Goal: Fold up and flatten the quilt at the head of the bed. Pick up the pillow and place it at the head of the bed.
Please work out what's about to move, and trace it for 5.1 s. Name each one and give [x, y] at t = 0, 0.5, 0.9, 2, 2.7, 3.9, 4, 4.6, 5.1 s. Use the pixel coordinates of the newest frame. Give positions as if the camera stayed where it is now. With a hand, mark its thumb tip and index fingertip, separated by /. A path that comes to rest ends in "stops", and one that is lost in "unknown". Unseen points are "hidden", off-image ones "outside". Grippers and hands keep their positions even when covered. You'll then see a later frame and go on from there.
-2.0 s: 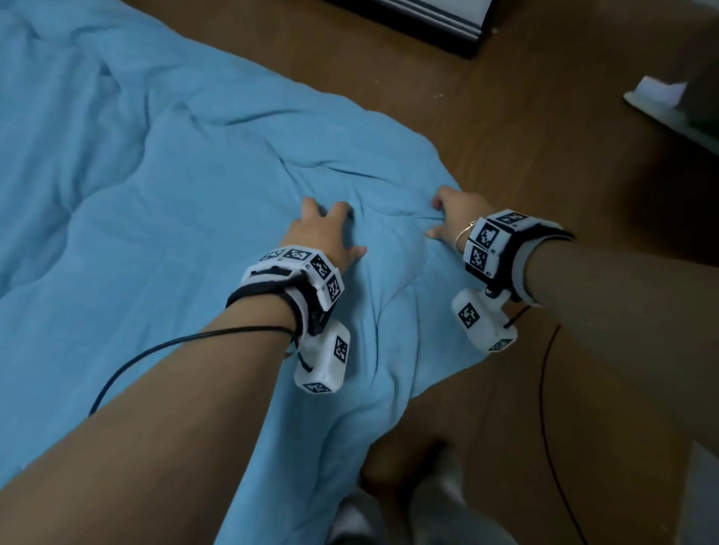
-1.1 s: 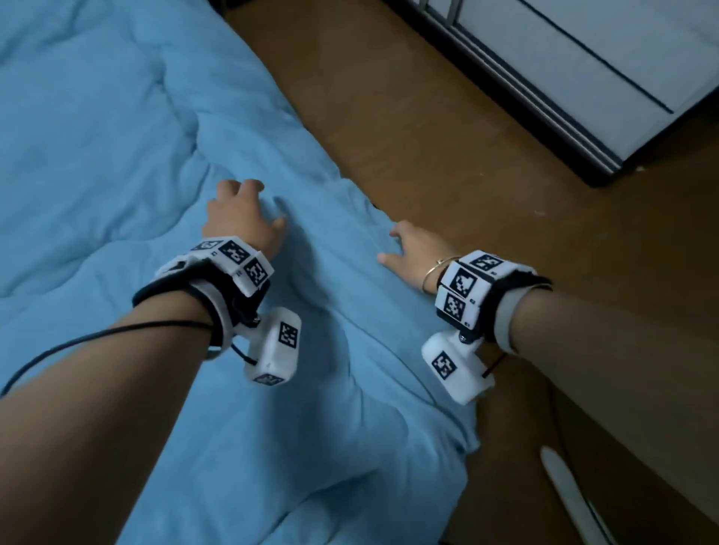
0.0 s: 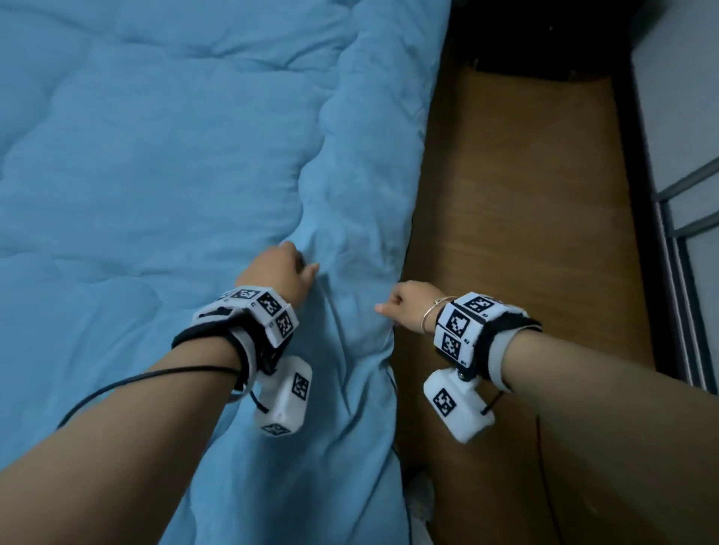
light blue quilt: [191, 191] [196, 113] [251, 52] outside outside [106, 27] stops
left hand: [315, 262]/[298, 265] [313, 149]/[284, 133] [350, 133]/[342, 142] outside outside outside outside outside outside
right hand: [375, 305]/[394, 315] [358, 122]/[392, 121] [384, 127]/[393, 126] outside outside outside outside outside outside

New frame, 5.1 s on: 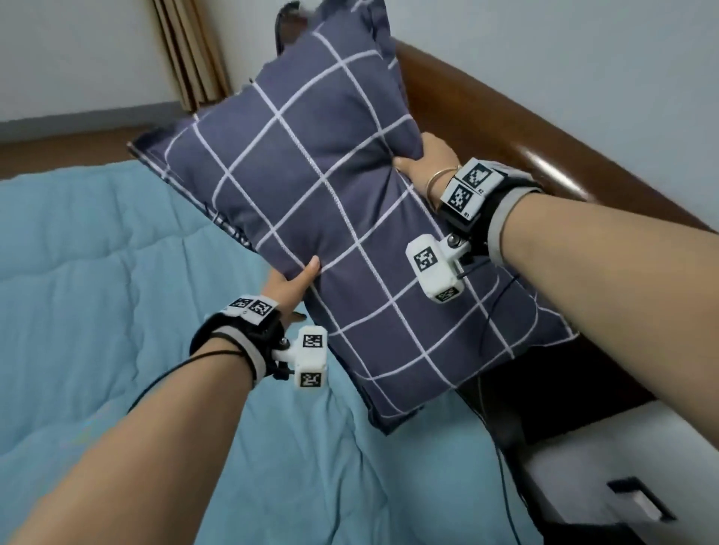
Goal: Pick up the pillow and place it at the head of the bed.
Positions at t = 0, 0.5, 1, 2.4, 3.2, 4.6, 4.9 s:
navy checked pillow: [343, 214] [375, 274] [385, 277] [369, 286] [381, 283] [377, 270] [377, 270]
left hand: [322, 256]/[304, 256] [352, 261]/[334, 278] [361, 265]/[334, 263] [358, 260]/[345, 240] [391, 305]/[375, 265] [317, 337]/[294, 307] outside
right hand: [393, 156]/[406, 148] [369, 221]/[397, 214] [367, 232]/[388, 204] [358, 273]/[362, 240] [397, 296]/[409, 262] [337, 303]/[341, 280] [31, 440]/[50, 404]

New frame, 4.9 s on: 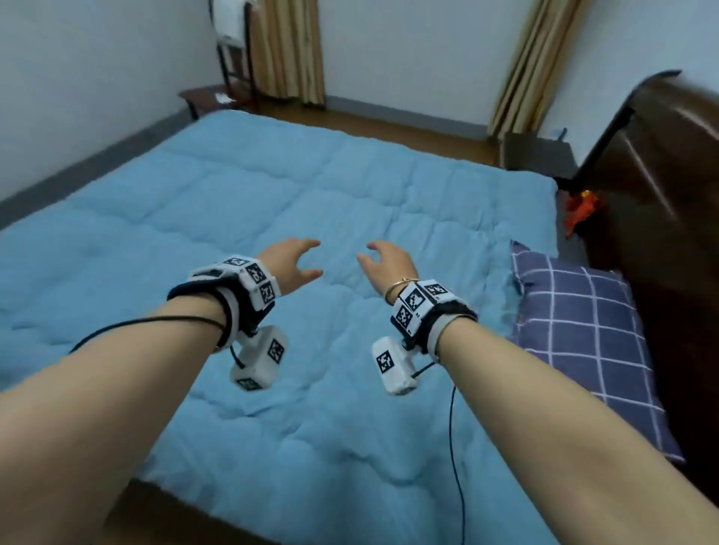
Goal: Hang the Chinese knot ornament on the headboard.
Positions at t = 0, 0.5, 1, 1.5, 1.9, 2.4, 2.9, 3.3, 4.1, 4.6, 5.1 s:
left hand: [321, 269]/[317, 240] outside outside outside outside outside outside outside outside outside outside
right hand: [359, 256]/[367, 248] outside outside outside outside outside outside outside outside outside outside

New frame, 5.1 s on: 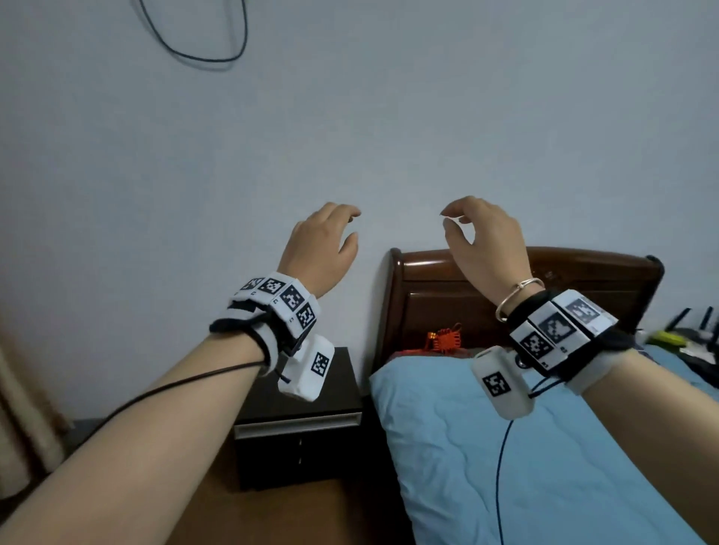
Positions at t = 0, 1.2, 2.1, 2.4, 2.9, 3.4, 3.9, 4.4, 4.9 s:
red Chinese knot ornament: [446, 339] [446, 339] [452, 340] [455, 331] [463, 274] [444, 240] [408, 223] [407, 231] [407, 231]
left hand: [352, 233]/[358, 214] [437, 298]/[439, 297] [436, 343]/[435, 341] [445, 330]/[444, 330] [450, 279]/[451, 278] [433, 242]/[431, 243] [398, 223]/[395, 219] [398, 234]/[399, 232] [398, 234]/[397, 224]
right hand: [449, 220]/[441, 213] [459, 298]/[460, 299] [455, 346]/[453, 346] [454, 338]/[452, 344] [471, 283]/[466, 286] [453, 244]/[454, 238] [417, 223]/[418, 218] [417, 231]/[417, 226] [414, 228]/[422, 222]

